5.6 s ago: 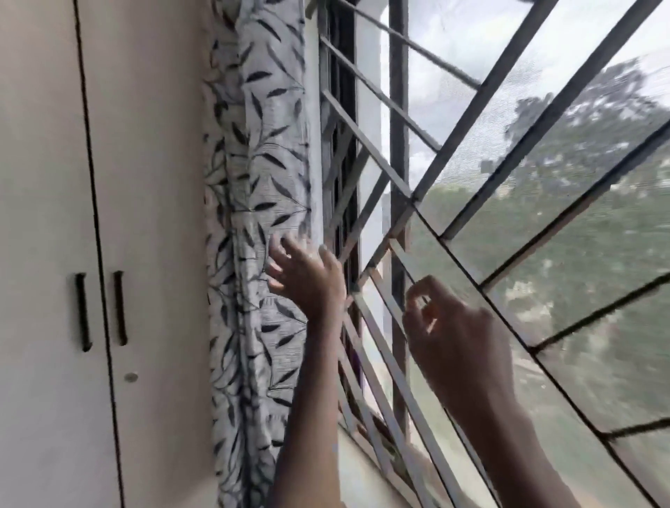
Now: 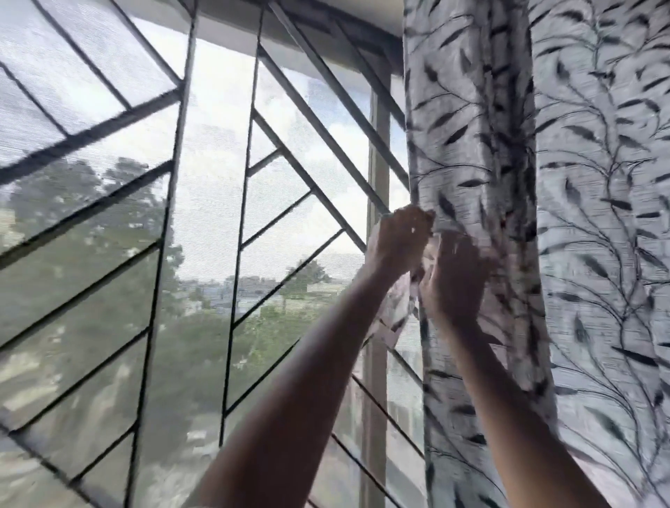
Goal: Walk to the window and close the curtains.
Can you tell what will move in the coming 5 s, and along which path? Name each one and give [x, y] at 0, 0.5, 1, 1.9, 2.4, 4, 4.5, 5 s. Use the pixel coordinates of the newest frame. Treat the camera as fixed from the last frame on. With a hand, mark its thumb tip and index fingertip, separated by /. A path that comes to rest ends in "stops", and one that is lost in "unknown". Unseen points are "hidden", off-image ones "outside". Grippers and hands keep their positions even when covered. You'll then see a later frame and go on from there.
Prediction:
leaf-patterned grey curtain panel: [476, 209] hidden hidden hidden [416, 162] [433, 116] [354, 71] [324, 94]
left hand: [433, 206]/[425, 230] outside/[15, 160] unknown

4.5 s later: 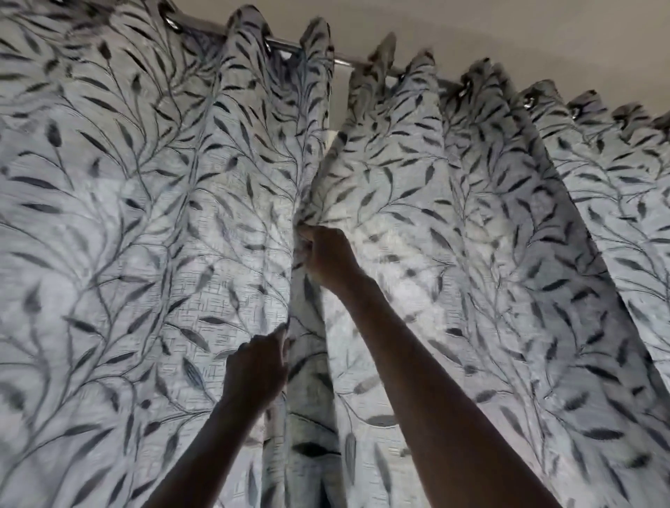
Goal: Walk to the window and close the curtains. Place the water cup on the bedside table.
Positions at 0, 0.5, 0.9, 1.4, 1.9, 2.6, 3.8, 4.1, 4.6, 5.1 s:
leaf-patterned grey curtain panel: [157, 262] [105, 276] [149, 298] [160, 404] [111, 488] outside outside outside outside hidden
leaf-patterned grey curtain panel: [471, 272] [453, 287] [479, 306] [510, 374] [519, 421] outside outside stops
left hand: [293, 336]/[288, 317] [253, 334]/[248, 325] [290, 347]/[282, 345] [303, 340]/[289, 346] [275, 372]/[261, 377] [331, 450]/[295, 410] unknown
right hand: [308, 243]/[301, 237] [300, 268]/[284, 269] [321, 305]/[321, 282] [335, 339]/[350, 314] [385, 394]/[386, 349] [351, 495]/[383, 425] unknown

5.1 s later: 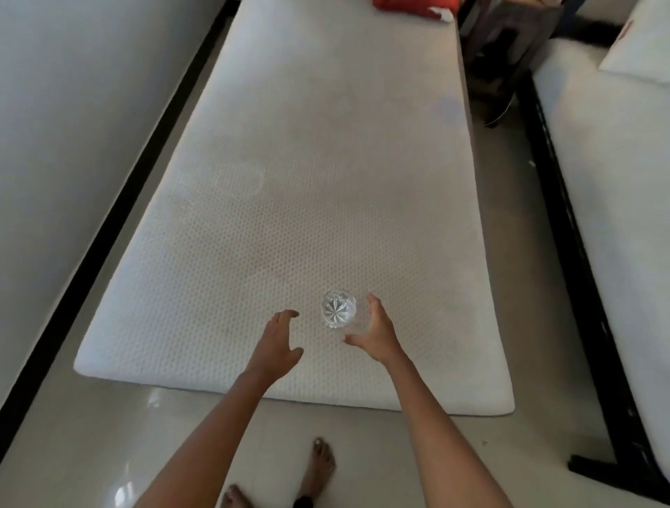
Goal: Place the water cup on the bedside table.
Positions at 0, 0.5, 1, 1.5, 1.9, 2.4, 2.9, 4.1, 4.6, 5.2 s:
clear cut-glass cup: [339, 310] [339, 308] [358, 300] [509, 268] outside outside outside outside outside outside
left hand: [303, 350]/[297, 314] [322, 335]/[317, 300] [343, 321]/[339, 291] [453, 290]/[457, 248] outside outside outside outside outside outside
right hand: [341, 339]/[368, 295] [323, 326]/[344, 292] [341, 319]/[364, 282] [475, 295]/[523, 236] outside outside outside outside outside outside

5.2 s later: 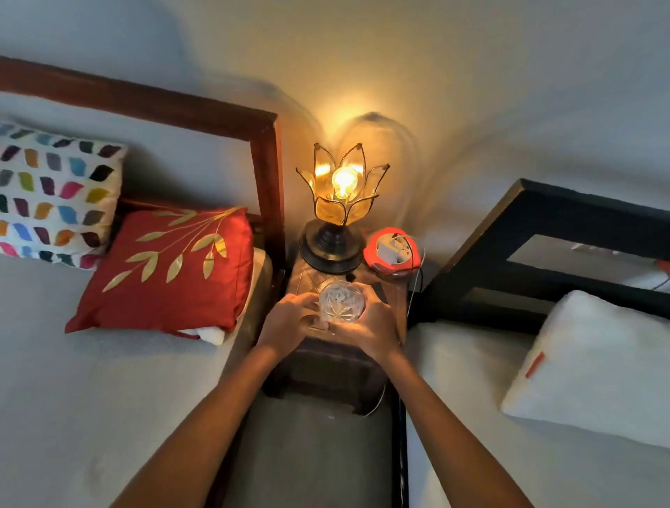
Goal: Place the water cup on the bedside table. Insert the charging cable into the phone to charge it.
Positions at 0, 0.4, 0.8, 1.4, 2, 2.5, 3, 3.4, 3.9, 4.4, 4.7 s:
clear cut-glass cup: [341, 304] [329, 301] stops
white charging cable: [409, 309] [409, 309] [409, 309] [409, 309] [414, 284] [423, 289] [404, 270] [428, 292] [425, 300] [433, 349] [469, 344]
left hand: [315, 320]/[320, 301] [305, 319]/[307, 297] [312, 311]/[309, 289] [289, 332]/[285, 315] [333, 380]/[341, 359] [402, 325]/[410, 314] [412, 291]/[418, 282] [415, 289]/[416, 285] [383, 340]/[393, 344] [382, 343]/[394, 340] [393, 421]/[403, 404]
right hand: [323, 323]/[348, 287] [317, 317]/[334, 289] [318, 309]/[335, 281] [425, 282]/[426, 274] [432, 256]/[422, 257] [417, 240]/[417, 236] [423, 286]/[420, 278] [398, 321]/[395, 321] [460, 279]/[453, 268] [429, 300]/[426, 297] [359, 352]/[364, 360]

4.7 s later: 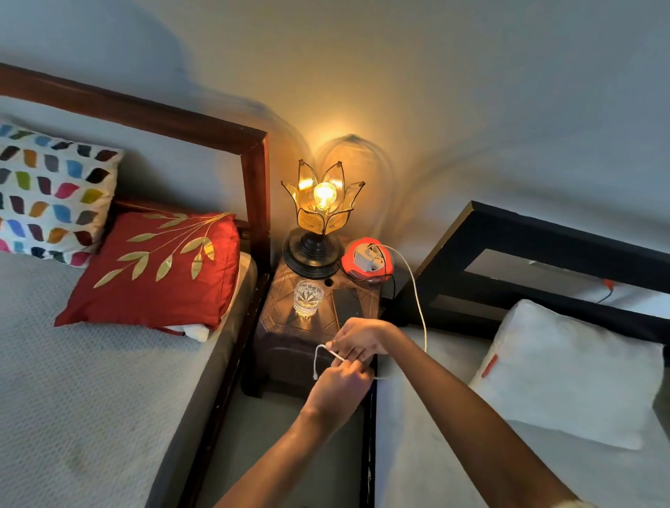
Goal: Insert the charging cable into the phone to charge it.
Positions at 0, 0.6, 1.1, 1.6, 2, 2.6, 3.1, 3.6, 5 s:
white charging cable: [423, 340] [381, 402] [403, 424] [375, 390] [396, 371] [389, 368] [399, 362] [414, 347] [406, 349]
black phone in orange case: [348, 307] [348, 307] [348, 307] [348, 307] [348, 307] [354, 313] [367, 305] [343, 292] [305, 259]
left hand: [355, 405]/[364, 390] [286, 355]/[293, 350] [307, 371]/[319, 370] [368, 395]/[374, 401] [350, 349]/[347, 349] [357, 319]/[338, 320] [369, 314]/[362, 312] [363, 298]/[346, 297] [326, 260]/[311, 261]
right hand: [328, 345]/[334, 353] [375, 398]/[369, 400] [413, 415]/[405, 413] [366, 337]/[361, 337] [376, 333]/[379, 335] [371, 332]/[370, 329] [386, 327]/[383, 323] [399, 305]/[393, 296] [368, 274]/[363, 265]

